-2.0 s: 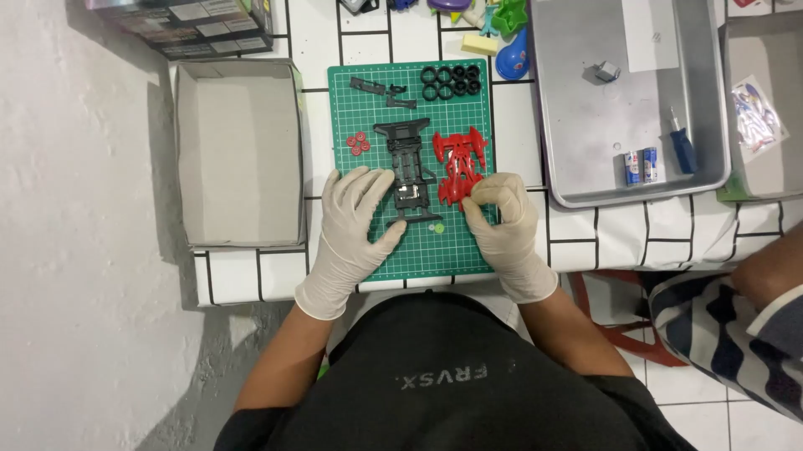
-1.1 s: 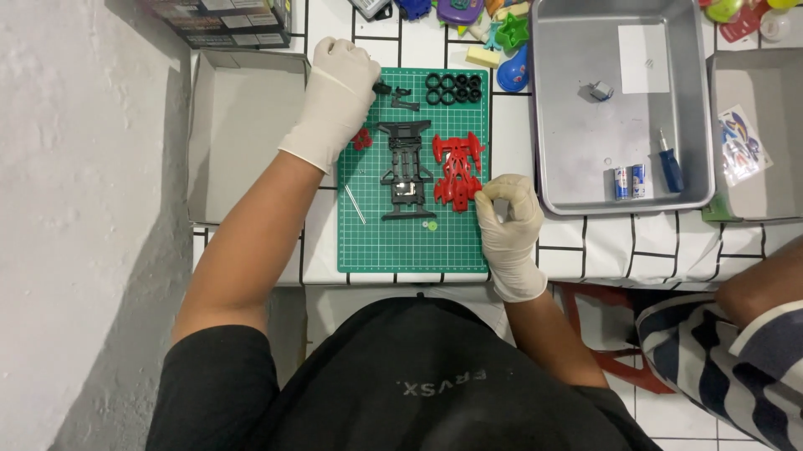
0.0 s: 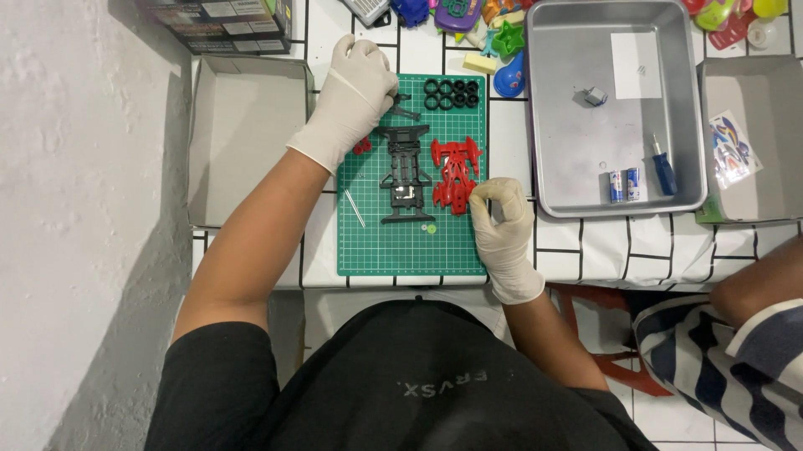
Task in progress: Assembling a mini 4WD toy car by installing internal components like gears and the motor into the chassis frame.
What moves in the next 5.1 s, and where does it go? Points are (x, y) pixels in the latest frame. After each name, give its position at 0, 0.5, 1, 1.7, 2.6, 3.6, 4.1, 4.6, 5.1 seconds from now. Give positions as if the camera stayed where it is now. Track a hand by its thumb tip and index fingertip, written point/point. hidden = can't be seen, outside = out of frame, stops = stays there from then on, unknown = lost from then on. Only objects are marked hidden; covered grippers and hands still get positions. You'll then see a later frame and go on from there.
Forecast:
small black switch piece: hidden hidden (425, 158) (436, 162) (411, 143) (408, 145) stops
left hand: (384, 94)/(386, 98) (387, 83)/(383, 75) (429, 162)/(440, 155) (405, 179)/(404, 153) (412, 222)/(387, 147) stops
right hand: (479, 191)/(476, 196) (480, 192)/(475, 197) (430, 183)/(442, 170) (436, 167)/(441, 158) (413, 144)/(410, 142) (414, 147)/(411, 144) (415, 147)/(408, 142) (409, 158)/(402, 135) (412, 153)/(404, 138)

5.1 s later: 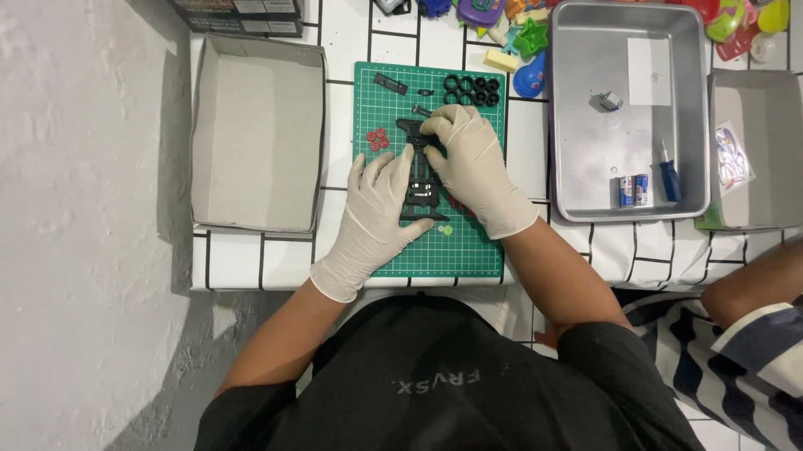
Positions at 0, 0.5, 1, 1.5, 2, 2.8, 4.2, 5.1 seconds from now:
flat black gear cover: (390, 83) (390, 83) (390, 83) (390, 83) (394, 87) (444, 133) (425, 129) (426, 129)
left hand: (433, 223)/(411, 145) (435, 201)/(424, 129) (432, 197)/(427, 129) (417, 179)/(411, 117) (385, 93)/(380, 78) (446, 136)/(450, 132) (417, 137)/(416, 125) (427, 131)/(410, 128)
right hand: (431, 149)/(426, 134) (431, 150)/(428, 135) (429, 148)/(428, 136) (432, 150)/(429, 138) (473, 123)/(466, 112) (448, 132)/(454, 114) (439, 143)/(438, 129) (441, 140)/(439, 127)

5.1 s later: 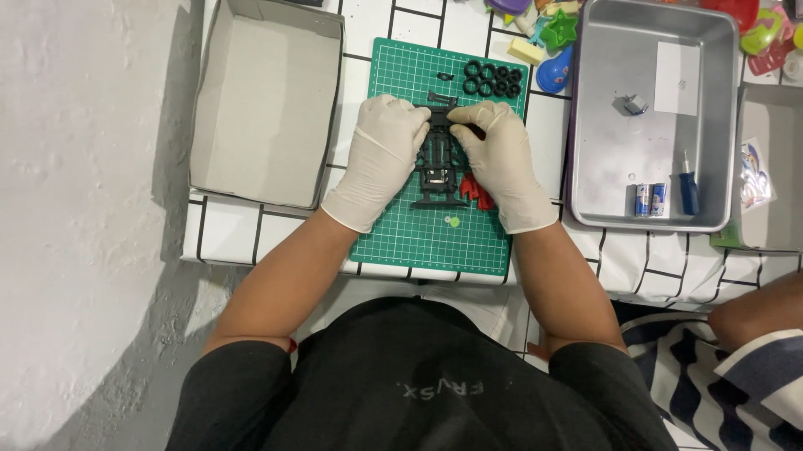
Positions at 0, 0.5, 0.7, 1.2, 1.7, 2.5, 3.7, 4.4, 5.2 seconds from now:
black toy car chassis: (438, 157) (436, 155) (435, 144) (442, 129) (440, 129) (439, 138) (433, 153) (437, 148) (432, 156)
flat black gear cover: (439, 118) (440, 117) (443, 104) (455, 97) (451, 103) (453, 99) (444, 106) (443, 107) (439, 119)
left hand: (439, 121)/(422, 116) (431, 119)/(410, 128) (430, 109)/(423, 106) (437, 111)/(434, 94) (432, 111)/(432, 102) (436, 110)/(432, 96) (442, 116)/(432, 103) (405, 96)/(402, 56) (396, 105)/(399, 58)
right hand: (454, 130)/(452, 117) (455, 135)/(458, 126) (455, 124)/(464, 110) (464, 118)/(478, 103) (453, 121)/(470, 105) (460, 118)/(466, 112) (445, 133)/(452, 90) (453, 123)/(451, 95) (457, 120)/(461, 96)

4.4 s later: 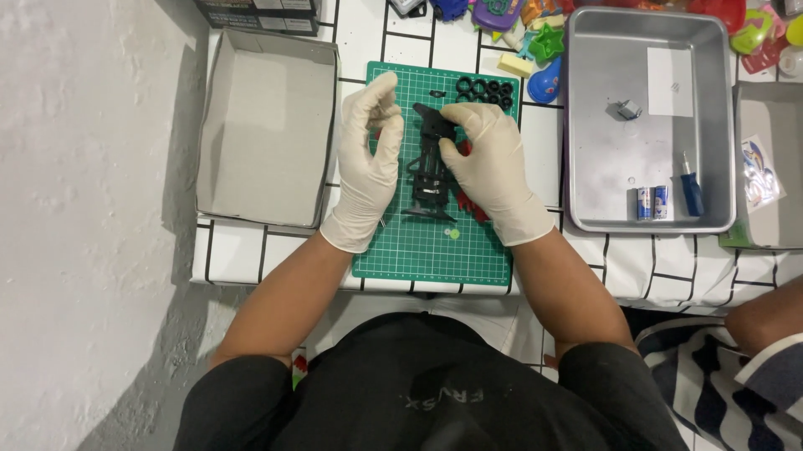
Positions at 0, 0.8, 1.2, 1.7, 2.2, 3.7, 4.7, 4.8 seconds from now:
small silver motor with blue end: (629, 110) (629, 110) (629, 110) (629, 110) (629, 110) (638, 104) (472, 238) (466, 235)
left hand: (395, 119)/(390, 81) (385, 128)/(386, 84) (402, 132)/(413, 95) (432, 140)/(430, 102) (478, 161)/(474, 168) (435, 211)/(426, 175) (438, 248)/(436, 218) (444, 240)/(442, 212)
right hand: (447, 140)/(443, 113) (450, 137)/(452, 114) (486, 117)/(539, 66) (481, 116)/(535, 68) (454, 144)/(495, 100) (633, 111)/(636, 104) (470, 245)/(471, 225) (467, 243)/(465, 224)

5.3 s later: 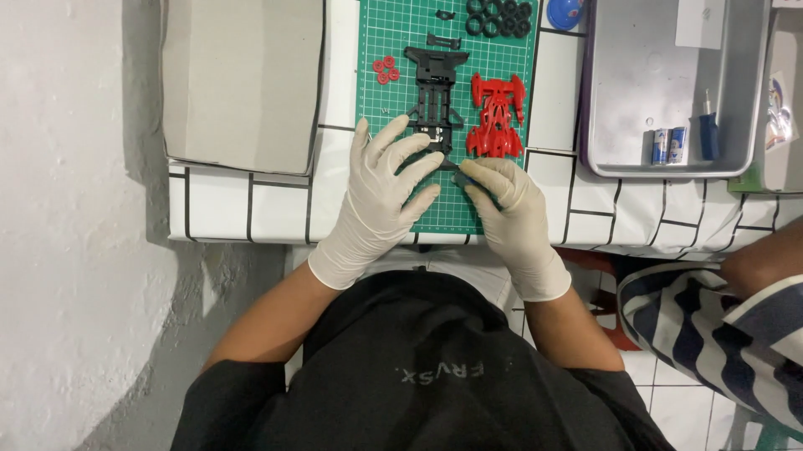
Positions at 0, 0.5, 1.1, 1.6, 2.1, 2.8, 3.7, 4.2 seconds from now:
small silver motor with blue end: (463, 179) (451, 191) (448, 185) (443, 184) (442, 190) (441, 183) (437, 191) (446, 202)
tiny white pinion gear: hidden hidden hidden hidden hidden hidden (448, 200) (460, 213)
left hand: (444, 184)/(441, 157) (453, 191)/(443, 158) (450, 192)/(440, 173) (452, 191)/(438, 173) (444, 197)/(430, 184) (445, 191)/(433, 180) (440, 193)/(451, 188) (465, 210)/(454, 207)
right hand: (468, 187)/(464, 166) (450, 194)/(438, 174) (447, 189)/(446, 177) (444, 186)/(443, 181) (439, 195)/(441, 186) (443, 193)/(442, 186) (452, 219)/(475, 196) (455, 229)/(471, 198)

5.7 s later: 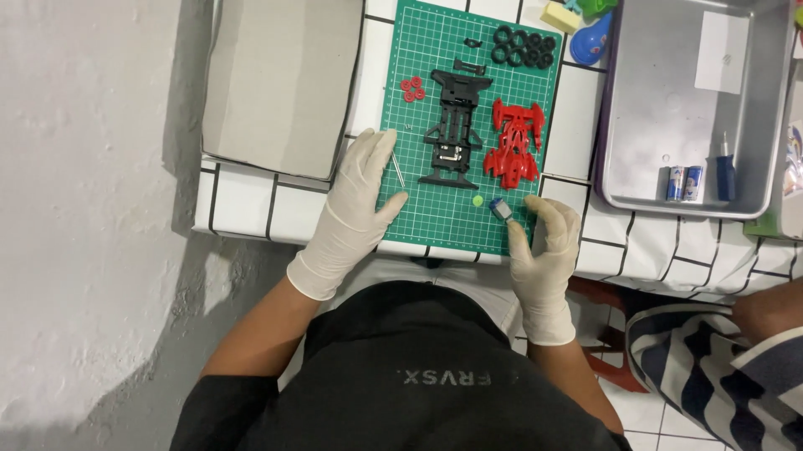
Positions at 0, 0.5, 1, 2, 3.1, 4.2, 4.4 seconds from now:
left hand: (404, 192)/(391, 131) (402, 183)/(393, 121) (401, 186)/(395, 121) (389, 184)/(391, 124) (377, 170)/(389, 158) (484, 95)/(488, 83) (497, 59)/(500, 57)
right hand: (509, 220)/(531, 202) (514, 218)/(527, 202) (515, 217)/(528, 203) (515, 222)/(528, 207) (521, 106)/(519, 85) (563, 72)/(557, 50) (546, 71)/(547, 50)

